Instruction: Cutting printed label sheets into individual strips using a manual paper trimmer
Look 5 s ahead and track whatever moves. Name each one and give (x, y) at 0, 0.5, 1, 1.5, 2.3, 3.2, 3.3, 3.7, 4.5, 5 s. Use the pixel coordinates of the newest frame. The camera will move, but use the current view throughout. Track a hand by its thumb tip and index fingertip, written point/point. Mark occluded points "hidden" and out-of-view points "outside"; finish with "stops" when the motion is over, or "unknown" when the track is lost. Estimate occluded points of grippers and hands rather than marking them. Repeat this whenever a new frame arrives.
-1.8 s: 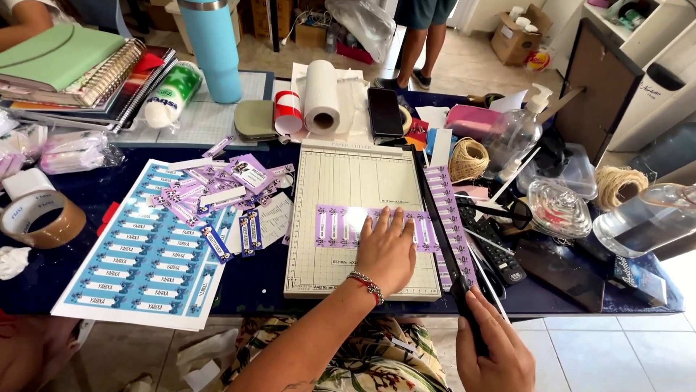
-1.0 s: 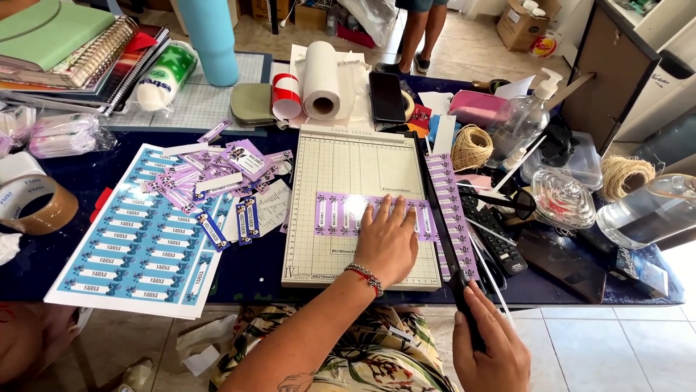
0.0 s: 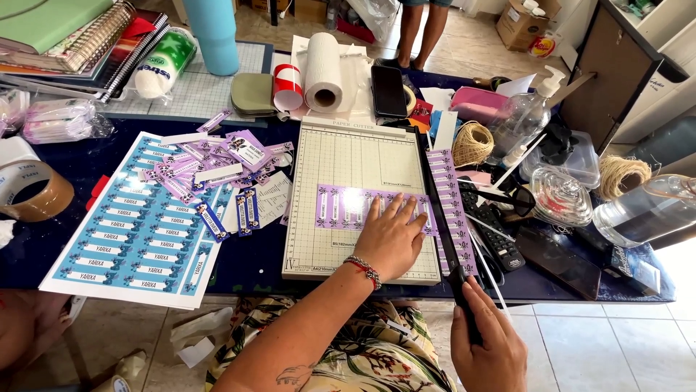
left hand: (426, 232)/(426, 217) (423, 232)/(425, 212) (417, 229)/(412, 205) (420, 228)/(413, 204) (420, 229)/(418, 208) (399, 221)/(399, 198) (395, 222)/(395, 199) (408, 225)/(406, 204) (409, 225)/(405, 203) (425, 239)/(428, 224)

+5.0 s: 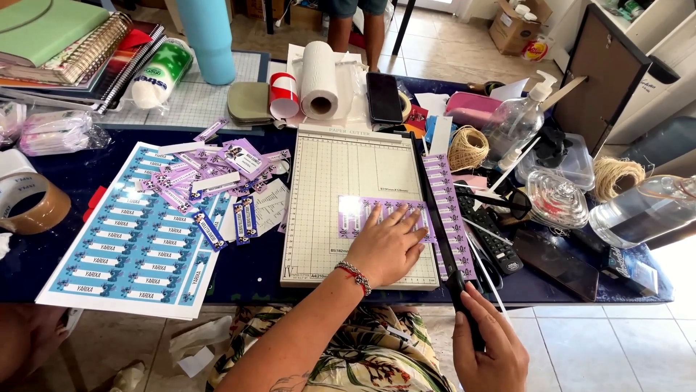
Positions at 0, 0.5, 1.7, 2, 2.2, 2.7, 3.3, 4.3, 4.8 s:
left hand: (425, 246)/(428, 231) (424, 245)/(427, 230) (415, 236)/(415, 216) (415, 236)/(416, 217) (416, 235)/(417, 216) (416, 236)/(416, 217) (416, 237)/(417, 217) (418, 238)/(419, 218) (416, 233)/(412, 209)
right hand: (460, 314)/(463, 296) (454, 322)/(458, 303) (458, 309)/(478, 298) (453, 312)/(474, 301) (451, 313)/(472, 302) (450, 316)/(471, 305) (436, 327)/(467, 302) (455, 317)/(469, 287) (466, 315)/(474, 289)

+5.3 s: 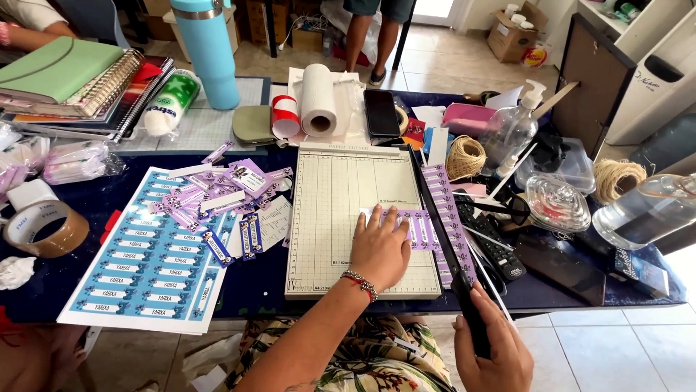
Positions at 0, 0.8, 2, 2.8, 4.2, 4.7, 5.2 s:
black paper trimmer blade arm: (448, 250) (444, 253) (437, 260) (447, 249) (442, 252) stops
right hand: (461, 318)/(475, 293) (457, 321)/(466, 300) (448, 337)/(455, 319) (460, 315)/(477, 299) (452, 320)/(466, 311) (450, 328)/(464, 295) (455, 325)/(467, 291)

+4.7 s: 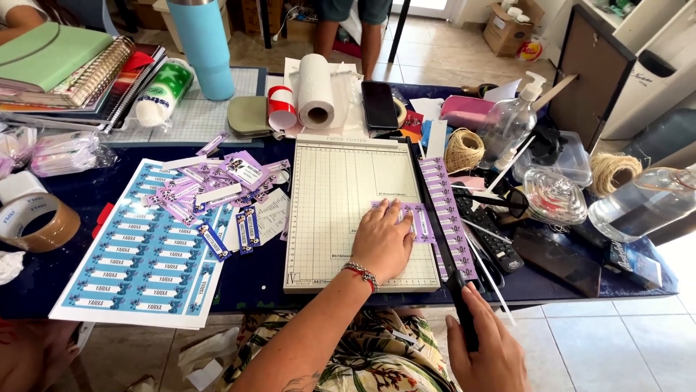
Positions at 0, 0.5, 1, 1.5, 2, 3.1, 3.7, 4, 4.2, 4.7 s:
right hand: (451, 321)/(464, 289) (455, 319)/(468, 285) (457, 317)/(466, 285) (450, 328)/(459, 297) (464, 313)/(477, 288) (457, 313)/(467, 293) stops

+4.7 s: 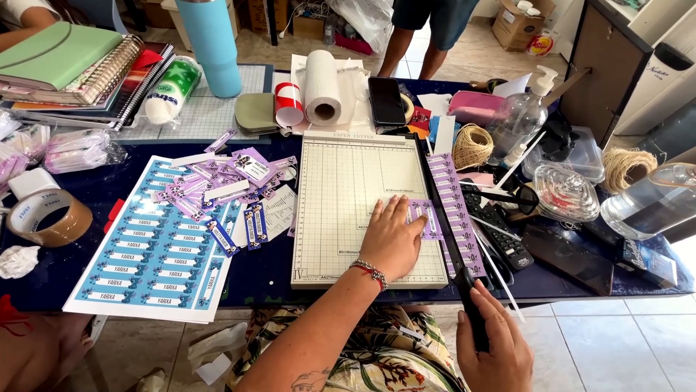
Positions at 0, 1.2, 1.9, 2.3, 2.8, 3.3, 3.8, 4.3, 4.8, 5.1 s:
right hand: (463, 314)/(470, 293) (463, 308)/(474, 298) (461, 309)/(470, 299) (460, 310)/(469, 300) (460, 311)/(469, 300) (459, 315)/(471, 303) (466, 301)/(484, 288) (464, 301)/(477, 290) stops

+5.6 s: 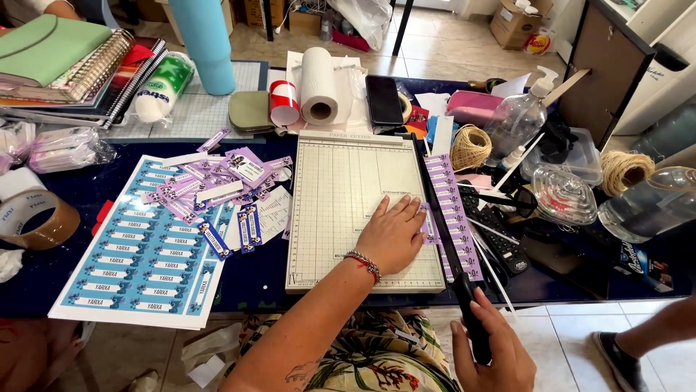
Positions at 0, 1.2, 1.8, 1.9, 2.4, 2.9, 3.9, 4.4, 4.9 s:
left hand: (426, 232)/(426, 211) (428, 236)/(428, 221) (432, 236)/(430, 220) (432, 236)/(430, 221) (432, 236)/(430, 220) (430, 236)/(430, 218) (438, 242)/(434, 221) (434, 242)/(430, 226) (438, 241)/(436, 227)
right hand: (455, 318)/(474, 305) (464, 315)/(475, 307) (461, 316)/(472, 310) (461, 316)/(472, 309) (460, 316)/(470, 310) (459, 316)/(471, 311) (464, 257)/(480, 238) (454, 228)/(464, 210) (433, 230)/(453, 200)

